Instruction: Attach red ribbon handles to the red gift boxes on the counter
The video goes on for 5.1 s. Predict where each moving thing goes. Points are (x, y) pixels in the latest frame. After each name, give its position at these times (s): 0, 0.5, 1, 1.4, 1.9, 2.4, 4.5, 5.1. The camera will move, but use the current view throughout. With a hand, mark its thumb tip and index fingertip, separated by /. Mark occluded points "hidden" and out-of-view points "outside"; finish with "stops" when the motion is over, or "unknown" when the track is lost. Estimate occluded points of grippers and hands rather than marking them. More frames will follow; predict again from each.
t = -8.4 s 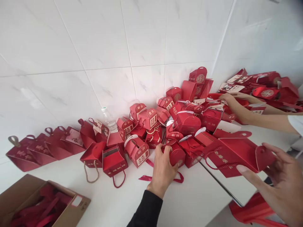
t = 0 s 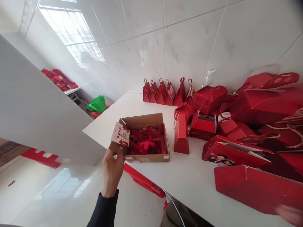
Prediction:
cardboard carton of red ribbons: (143, 139) (147, 154) (145, 157) (147, 156) (148, 154) (148, 155) (178, 147) (178, 147)
left hand: (122, 147)/(122, 150) (123, 152)/(127, 151) (123, 152)/(127, 151) (124, 152)/(127, 154) (124, 151)/(127, 156) (124, 151)/(128, 152) (259, 210)/(260, 215) (279, 219)/outside

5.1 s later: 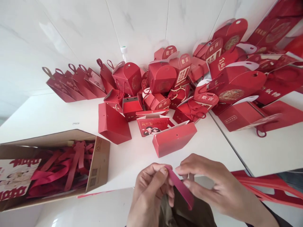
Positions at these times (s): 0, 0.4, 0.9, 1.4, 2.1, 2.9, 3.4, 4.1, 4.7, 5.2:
plain red tapered gift box: (175, 139) (175, 139) (176, 141) (185, 146) (186, 142) (187, 139) (186, 141) (192, 138) stops
dark red ribbon handle strip: (181, 187) (207, 194) (250, 172) (242, 128) (230, 183) (238, 178) (215, 165) (259, 157) (257, 161) (270, 189)
small gold fastener: hidden hidden hidden hidden hidden hidden hidden (198, 147) (200, 156) (223, 187)
left hand: (170, 166)/(173, 174) (171, 163)/(170, 164) (177, 154)/(170, 144) (176, 143)/(170, 124) (185, 146)/(183, 137) (185, 138)/(187, 136) (187, 140)/(189, 138) (189, 147)/(194, 139) (194, 150)/(198, 157) (217, 175)/(213, 180)
right hand: (186, 178)/(175, 177) (197, 171)/(191, 177) (197, 152)/(198, 154) (203, 141)/(203, 145) (199, 151)/(198, 152) (199, 143)/(199, 144) (195, 140)/(192, 139) (200, 147)/(199, 146) (203, 156)/(202, 156) (217, 190)/(218, 187)

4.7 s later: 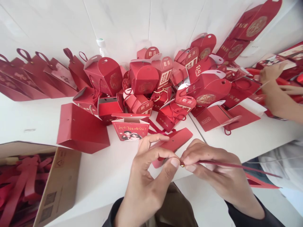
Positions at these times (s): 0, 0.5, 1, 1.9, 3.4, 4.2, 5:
plain red tapered gift box: (174, 144) (174, 144) (174, 144) (172, 142) (169, 144) (169, 157) (164, 165)
dark red ribbon handle strip: (232, 166) (247, 199) (258, 184) (207, 174) (200, 167) (214, 174) (197, 134)
small gold fastener: (182, 164) (205, 203) (215, 197) hidden hidden (172, 157) (168, 166)
left hand: (176, 158)/(180, 165) (199, 189)/(194, 193) unknown
right hand: (184, 163)/(183, 165) (199, 206)/(200, 203) (210, 200)/(206, 194) (183, 152)/(177, 148) (177, 145)/(174, 144) (173, 156)/(175, 158) (172, 161)/(169, 162)

